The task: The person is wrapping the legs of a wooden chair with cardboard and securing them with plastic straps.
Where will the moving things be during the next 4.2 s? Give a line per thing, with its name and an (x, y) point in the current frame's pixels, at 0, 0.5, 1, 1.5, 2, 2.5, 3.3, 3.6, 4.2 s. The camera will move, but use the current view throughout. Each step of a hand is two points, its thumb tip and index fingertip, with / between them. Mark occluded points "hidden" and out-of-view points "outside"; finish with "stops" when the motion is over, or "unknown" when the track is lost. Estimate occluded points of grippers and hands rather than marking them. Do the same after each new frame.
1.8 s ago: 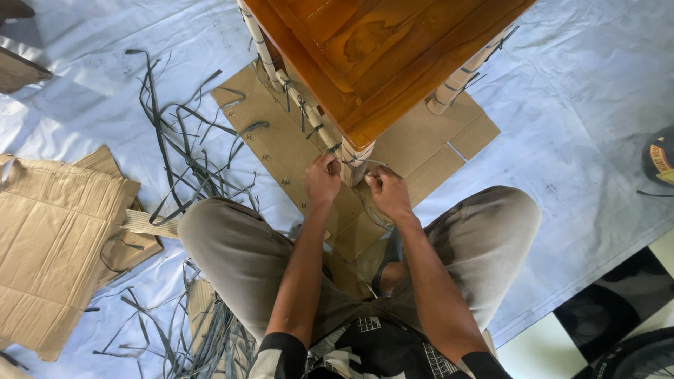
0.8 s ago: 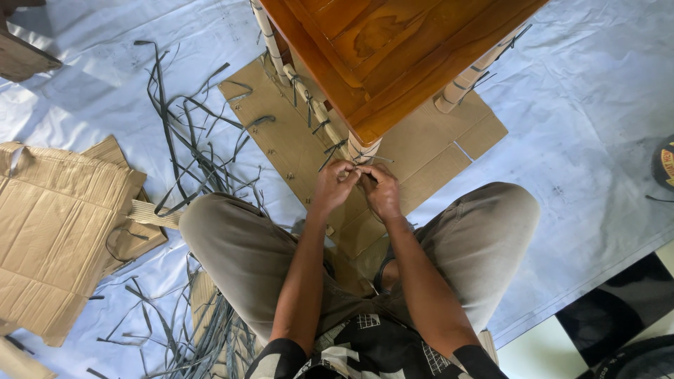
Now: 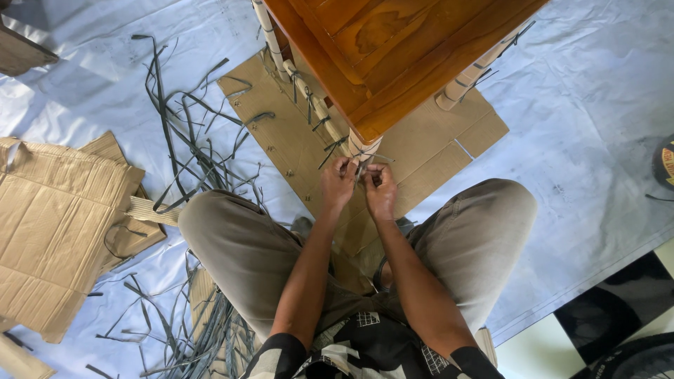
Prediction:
thin grey plastic strap: (359, 168) (360, 168) (357, 170) (361, 165) (366, 163) (367, 161) (366, 187) (366, 190) (363, 193)
left hand: (352, 162)/(353, 164) (354, 163)/(354, 166) (353, 175)/(356, 166) (350, 171)/(352, 169) (347, 164)/(351, 167) (360, 165)/(358, 166) (353, 187)/(351, 185) (355, 195)/(352, 192) (355, 194)/(353, 193)
right hand: (366, 172)/(368, 167) (361, 170)/(361, 167) (362, 175)/(357, 169) (370, 163)/(378, 162) (374, 160)/(389, 159) (380, 152)/(391, 150) (373, 201)/(371, 197) (374, 217)/(372, 200) (369, 211)/(366, 205)

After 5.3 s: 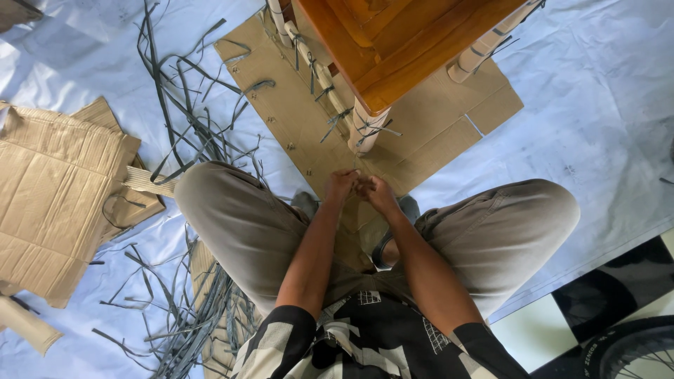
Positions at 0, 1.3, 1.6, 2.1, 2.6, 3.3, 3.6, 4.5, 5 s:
thin grey plastic strap: (359, 179) (371, 144) (384, 139) (367, 150) (363, 153) (359, 162) (365, 160) (363, 148) (359, 147)
left hand: (359, 174)/(355, 174) (356, 132)/(359, 127) (348, 138)/(347, 136) (357, 139)/(354, 141) (363, 145)/(357, 148) (372, 157)/(364, 159) (368, 160)/(362, 159) (361, 164)/(361, 153) (359, 151)/(356, 149)
right hand: (361, 187)/(360, 183) (389, 125)/(388, 122) (386, 133)/(389, 134) (383, 146)/(380, 149) (371, 153)/(366, 155) (359, 164)/(356, 168) (367, 164)/(368, 161) (366, 149)/(365, 146) (368, 154)/(363, 148)

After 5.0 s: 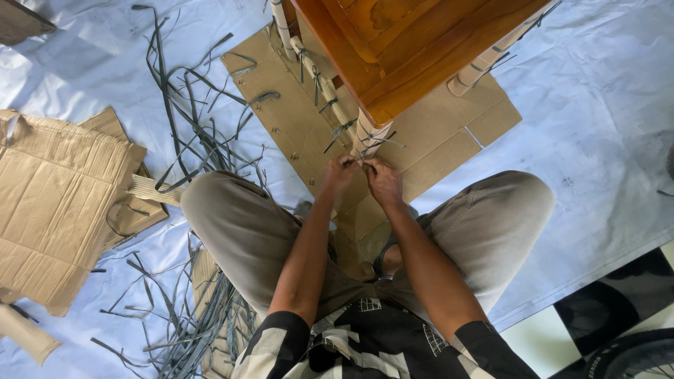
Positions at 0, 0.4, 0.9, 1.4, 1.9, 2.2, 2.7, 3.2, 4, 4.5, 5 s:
left hand: (360, 165)/(357, 162) (358, 158)/(360, 160) (362, 160)/(361, 163) (361, 167)/(359, 162) (357, 164)/(355, 161) (350, 161)/(352, 160) (349, 162)/(356, 160) (348, 164)/(356, 159) (347, 164)/(355, 163) (346, 165)/(353, 157) (367, 168)/(364, 162)
right hand: (369, 168)/(365, 163) (365, 164)/(367, 165) (366, 165)/(371, 162) (366, 166)/(363, 161) (366, 170)/(364, 165) (366, 165)/(368, 164) (371, 164)/(371, 162) (373, 163)/(378, 161) (372, 162)/(376, 166) (370, 171)/(371, 166) (363, 169)/(362, 171)

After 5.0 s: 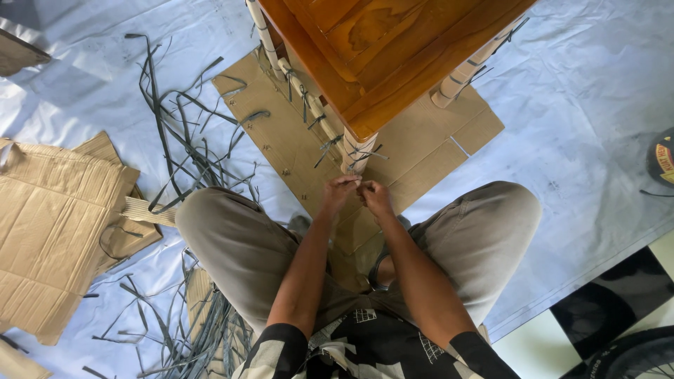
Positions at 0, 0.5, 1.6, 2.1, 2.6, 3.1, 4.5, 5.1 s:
thin grey plastic strap: (358, 184) (359, 180) (353, 179) (353, 177) (351, 171) stops
left hand: (362, 183)/(359, 177) (356, 186)/(356, 178) (350, 184)/(351, 181) (352, 188)/(352, 185) (344, 170)/(347, 172) (353, 172)/(353, 174) stops
right hand: (358, 185)/(357, 186) (365, 179)/(364, 177) (356, 176)/(358, 177) (356, 178)/(354, 175) (359, 176)/(355, 172) stops

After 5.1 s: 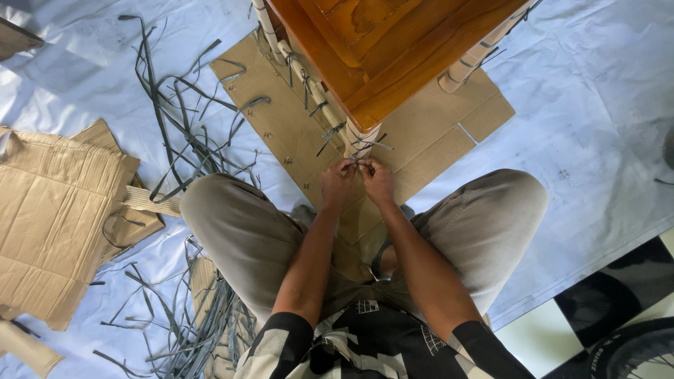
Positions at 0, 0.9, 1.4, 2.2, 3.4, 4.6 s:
left hand: (352, 167)/(353, 163) (349, 164)/(349, 159) (362, 163)/(357, 162) (358, 161)/(352, 166) (364, 163)/(356, 161) (365, 162)/(356, 161)

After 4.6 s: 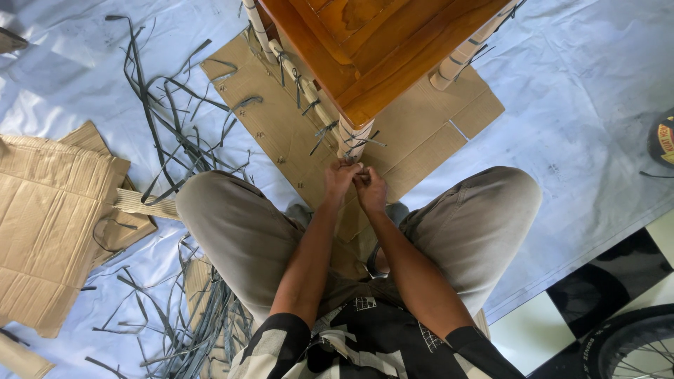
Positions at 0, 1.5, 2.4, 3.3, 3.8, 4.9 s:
thin grey plastic strap: (358, 172) (338, 201) (316, 224) (313, 223) (313, 229) hidden
dark grey plastic strap: hidden hidden (255, 198) (269, 186) (274, 178) (331, 176)
left hand: (361, 163)/(351, 162) (335, 191)/(334, 187) (287, 211)/(280, 209) (280, 197)/(278, 191) (259, 172)/(249, 166) (317, 178)/(317, 175)
right hand: (355, 176)/(358, 174) (338, 206)/(337, 206) (319, 229)/(319, 225) (321, 224)/(320, 222) (311, 203)/(312, 202) (358, 179)/(363, 181)

